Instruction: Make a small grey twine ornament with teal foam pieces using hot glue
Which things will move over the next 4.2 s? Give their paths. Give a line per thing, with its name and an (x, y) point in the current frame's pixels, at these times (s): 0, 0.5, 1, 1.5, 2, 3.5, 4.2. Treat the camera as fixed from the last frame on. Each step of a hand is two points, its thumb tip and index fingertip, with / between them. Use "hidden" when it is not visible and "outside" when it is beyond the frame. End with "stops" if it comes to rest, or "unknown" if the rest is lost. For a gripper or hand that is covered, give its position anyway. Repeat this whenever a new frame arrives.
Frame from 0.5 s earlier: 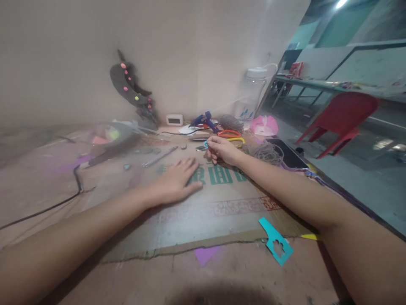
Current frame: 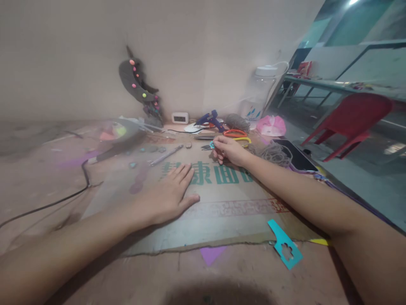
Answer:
small teal foam flower: (212, 145) (212, 146) (212, 146) (211, 146) (212, 146) (211, 147) (201, 150)
light purple pen: (167, 155) (164, 150) (162, 147) stops
left hand: (197, 192)/(192, 168) (201, 169)/(194, 151) (202, 169)/(193, 151) (204, 167)/(195, 149) (201, 164)/(196, 158) (223, 253)/(231, 221) (190, 151)/(195, 159)
right hand: (212, 142)/(216, 146) (210, 142)/(215, 146) (210, 142)/(215, 147) (211, 142)/(216, 147) (211, 142)/(216, 147) (209, 143)/(215, 147) (200, 145)/(206, 151)

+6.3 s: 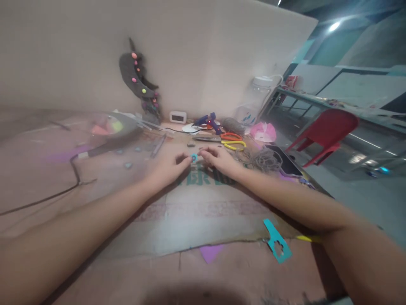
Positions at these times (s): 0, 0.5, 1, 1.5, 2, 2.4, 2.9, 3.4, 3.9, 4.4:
blue hot glue gun: (207, 120) (207, 120) (207, 120) (207, 120) (207, 120) (207, 120) (208, 119) (213, 109) (226, 143) (223, 155)
short piece of grey twine: (220, 159) (220, 159) (220, 159) (220, 159) (209, 160) (214, 157) (214, 157) (214, 157) (214, 157) hidden
left hand: (195, 158)/(189, 167) (198, 163)/(194, 171) (198, 164)/(195, 170) (197, 166)/(192, 167) (196, 165)/(198, 161) (197, 163)/(195, 166) (197, 162)/(194, 166) (197, 161)/(193, 166) (194, 161)/(190, 165) (194, 159)/(189, 163)
right hand: (199, 150)/(200, 155) (199, 161)/(200, 163) (203, 153)/(204, 160) (217, 151)/(211, 150) (210, 156)/(208, 158) (219, 138)/(216, 134) (214, 130)/(215, 123) (214, 118)/(215, 115) (221, 152)/(222, 156) (218, 162)/(221, 165)

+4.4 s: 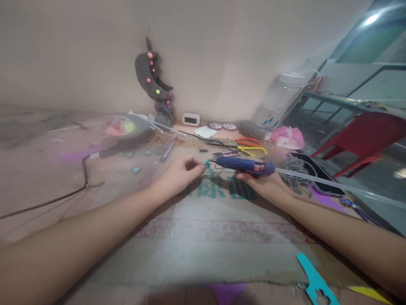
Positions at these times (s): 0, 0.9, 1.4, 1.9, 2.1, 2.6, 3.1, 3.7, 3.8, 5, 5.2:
right hand: (235, 173)/(238, 175) (234, 173)/(240, 175) (234, 174)/(238, 175) (234, 174)/(237, 174) (234, 174)/(237, 175) (233, 175)/(239, 176) (234, 174)/(237, 174) (234, 172)/(233, 170) (234, 172)/(232, 168) (233, 174)/(238, 175) (233, 174)/(237, 175)

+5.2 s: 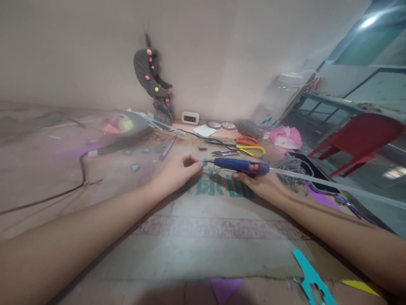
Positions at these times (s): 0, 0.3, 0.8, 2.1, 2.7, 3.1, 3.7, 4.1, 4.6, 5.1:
small teal foam flower: (205, 162) (205, 162) (205, 161) (206, 164) (206, 164) (206, 164) (206, 164) (209, 168) stops
blue hot glue gun: (240, 166) (240, 165) (241, 164) (227, 112) (221, 122) stops
short piece of grey twine: hidden hidden hidden (230, 163) (230, 163) (230, 163) (219, 171) (216, 171) stops
left hand: (203, 164)/(199, 168) (203, 164)/(199, 168) (203, 165)/(199, 169) (206, 165)/(200, 169) (207, 165)/(200, 170) (207, 165)/(200, 169) (206, 168)/(201, 170) (208, 171)/(203, 170) stops
right hand: (232, 173)/(236, 173) (232, 172)/(233, 171) (232, 171)/(231, 165) (224, 119)/(227, 120) (222, 128)/(224, 129) (228, 146)/(225, 146) (223, 164)/(219, 168) (221, 165)/(216, 169) (216, 166)/(213, 168) (219, 164)/(215, 167)

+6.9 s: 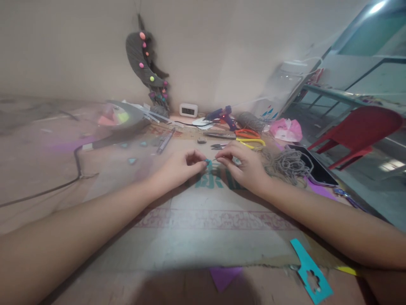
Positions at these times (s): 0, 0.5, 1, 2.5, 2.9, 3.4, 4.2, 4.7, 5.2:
right hand: (219, 158)/(216, 161) (215, 160)/(213, 163) (214, 162)/(212, 165) (212, 163)/(213, 166) (212, 164)/(211, 160) (214, 159)/(213, 158) (214, 154)/(207, 156) (209, 159)/(210, 160) (208, 162)/(213, 163)

